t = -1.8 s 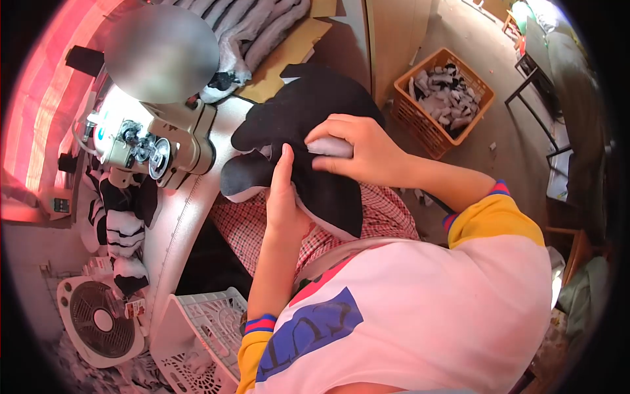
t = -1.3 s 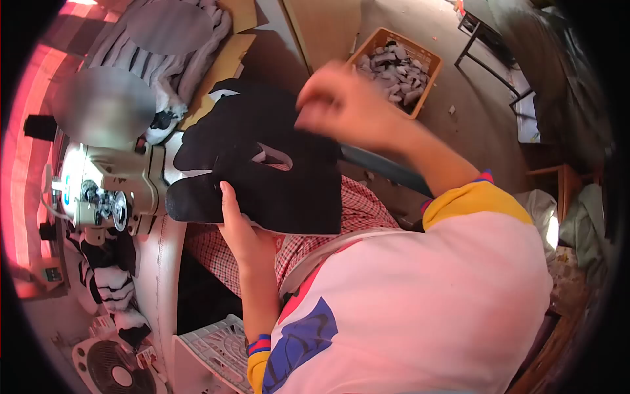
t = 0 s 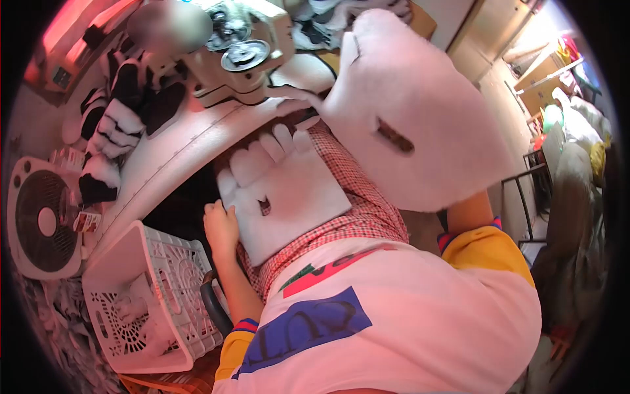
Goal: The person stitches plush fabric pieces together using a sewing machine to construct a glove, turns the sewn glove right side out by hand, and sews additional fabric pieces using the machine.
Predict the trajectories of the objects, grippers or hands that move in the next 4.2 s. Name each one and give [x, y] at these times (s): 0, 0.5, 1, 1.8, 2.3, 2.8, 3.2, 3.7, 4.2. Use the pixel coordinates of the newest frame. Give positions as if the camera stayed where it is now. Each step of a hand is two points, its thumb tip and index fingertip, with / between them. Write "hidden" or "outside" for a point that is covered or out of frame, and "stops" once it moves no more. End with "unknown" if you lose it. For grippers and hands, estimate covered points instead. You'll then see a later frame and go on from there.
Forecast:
black-and-white plush glove panel with thumb hole: [413, 123] [240, 186] [256, 178] [271, 186] [278, 191] [278, 196] [254, 154] [246, 127] [208, 140]
black-and-white plush glove panel with thumb hole: [282, 195] [299, 218] [317, 241] [317, 241] [317, 241] [317, 241] [317, 241] hidden hidden
oval black-and-white plush thumb piece: [162, 106] [162, 106] [160, 100] [311, 160] [295, 163] [292, 165] [296, 140] [318, 90] [240, 132]
left hand: [231, 209]/[219, 200] [214, 202]/[203, 188] [165, 113]/[160, 106] [272, 177]/[261, 171] [261, 174]/[255, 160] [264, 168]/[260, 157] [240, 156]/[237, 143] [217, 109]/[212, 109] [228, 102]/[226, 104]
right hand: [386, 102]/[375, 77] [303, 118]/[272, 135] [290, 145]/[291, 123] [304, 148]/[305, 142] [294, 145]/[295, 138] [287, 149]/[291, 142] [295, 122]/[293, 121] [311, 55]/[296, 77] [235, 107]/[235, 94]

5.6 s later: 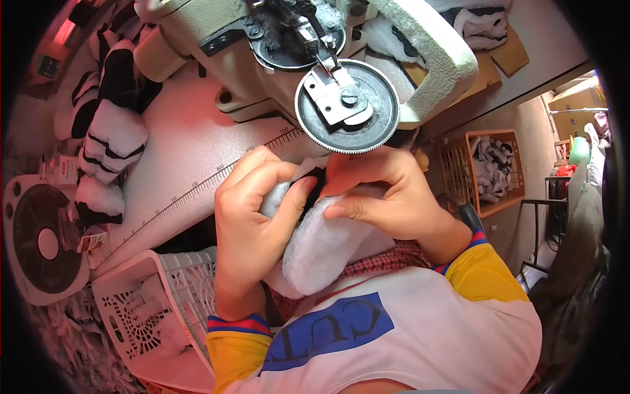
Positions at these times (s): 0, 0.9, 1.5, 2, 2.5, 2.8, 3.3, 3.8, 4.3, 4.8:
black-and-white plush glove panel with thumb hole: [281, 241] [284, 242] [283, 233] [306, 248] [315, 246] [316, 247] [315, 251] [315, 252] [311, 250] [307, 253]
oval black-and-white plush thumb piece: [323, 241] [327, 240] [329, 237] [353, 216] [362, 212] [362, 210] [361, 213] [359, 216] [357, 212] [353, 214]
left hand: [307, 184]/[296, 180] [310, 188]/[299, 183] [310, 186]/[300, 182] [330, 159]/[314, 108] [376, 166]/[337, 111] [376, 169]/[337, 115] [376, 166]/[339, 112] [372, 167]/[338, 112] [367, 157]/[333, 106] [360, 159]/[333, 106]
right hand: [326, 223]/[323, 202] [324, 217]/[321, 198] [324, 212]/[321, 197] [370, 185]/[397, 74] [375, 169]/[380, 79] [367, 175]/[388, 84] unknown

